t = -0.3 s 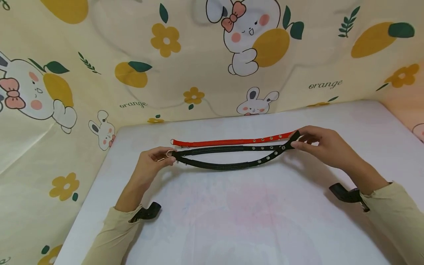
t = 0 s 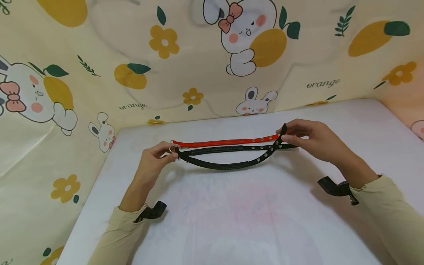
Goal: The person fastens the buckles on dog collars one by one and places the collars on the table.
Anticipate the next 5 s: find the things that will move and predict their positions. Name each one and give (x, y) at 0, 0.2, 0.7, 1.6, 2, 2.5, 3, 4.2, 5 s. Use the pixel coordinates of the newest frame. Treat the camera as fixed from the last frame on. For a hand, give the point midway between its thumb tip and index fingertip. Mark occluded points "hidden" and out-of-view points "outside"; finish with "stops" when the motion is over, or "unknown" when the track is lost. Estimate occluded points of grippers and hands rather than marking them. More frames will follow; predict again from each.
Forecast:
dark green dog collar: (229, 166) (229, 170) (227, 174) (235, 175) (237, 175) (237, 175) (237, 175) (237, 171) (238, 171)
left hand: (183, 152) (187, 146) (198, 136) (217, 146) (221, 148) (225, 152) (228, 154) (218, 145) (222, 148)
right hand: (284, 136) (277, 135) (259, 136) (245, 150) (243, 152) (239, 156) (238, 157) (246, 149) (245, 151)

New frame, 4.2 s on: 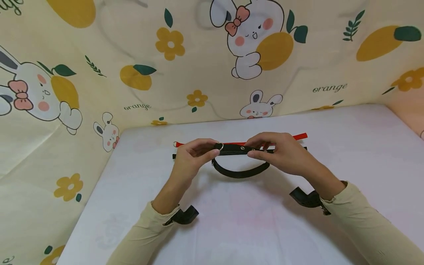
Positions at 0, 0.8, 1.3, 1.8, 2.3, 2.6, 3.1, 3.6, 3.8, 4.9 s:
dark green dog collar: (240, 174) (241, 174) (241, 174) (241, 176) (241, 178) (239, 180) (240, 177) (239, 182) (239, 186) (229, 178)
left hand: (222, 148) (226, 151) (227, 153) (231, 156) (234, 158) (232, 157) (232, 156) (233, 158) (234, 159) (226, 154)
right hand: (250, 152) (249, 154) (248, 156) (245, 159) (244, 161) (244, 161) (246, 158) (241, 161) (241, 159) (243, 156)

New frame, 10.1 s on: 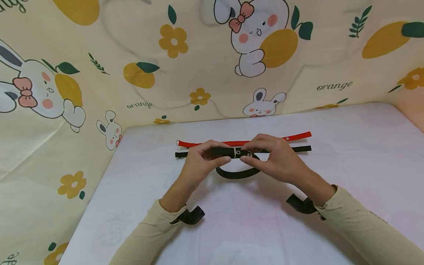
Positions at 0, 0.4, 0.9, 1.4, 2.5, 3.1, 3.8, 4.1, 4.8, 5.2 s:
left hand: (233, 153) (236, 155) (233, 153) (227, 148) (234, 151) (233, 149) (232, 148) (228, 145) (224, 142) (226, 145)
right hand: (246, 156) (242, 159) (243, 157) (245, 154) (250, 144) stops

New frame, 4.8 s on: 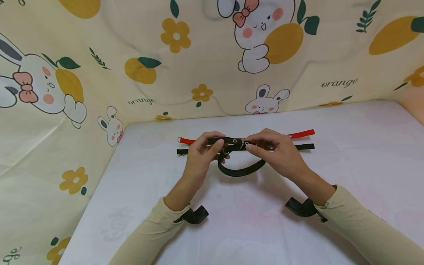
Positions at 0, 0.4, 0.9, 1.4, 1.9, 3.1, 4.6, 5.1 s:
dark green dog collar: (240, 173) (240, 172) (239, 169) (237, 165) (237, 166) (235, 162) (237, 156) (236, 162)
left hand: (227, 139) (229, 142) (230, 146) (232, 147) (233, 148) (233, 149) (226, 146) (231, 148)

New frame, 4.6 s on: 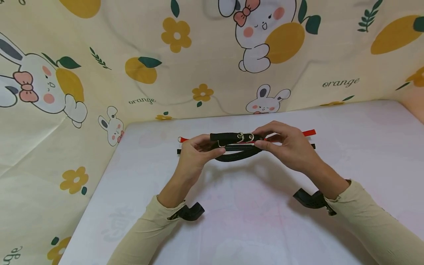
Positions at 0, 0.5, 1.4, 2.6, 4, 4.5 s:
dark green dog collar: (237, 156) (237, 162) (238, 162) (234, 160) (237, 166) (238, 167)
left hand: (226, 146) (232, 148) (239, 153) (238, 150) (238, 149) (233, 146)
right hand: (257, 141) (250, 140) (244, 151) (247, 154) (247, 152) (249, 149)

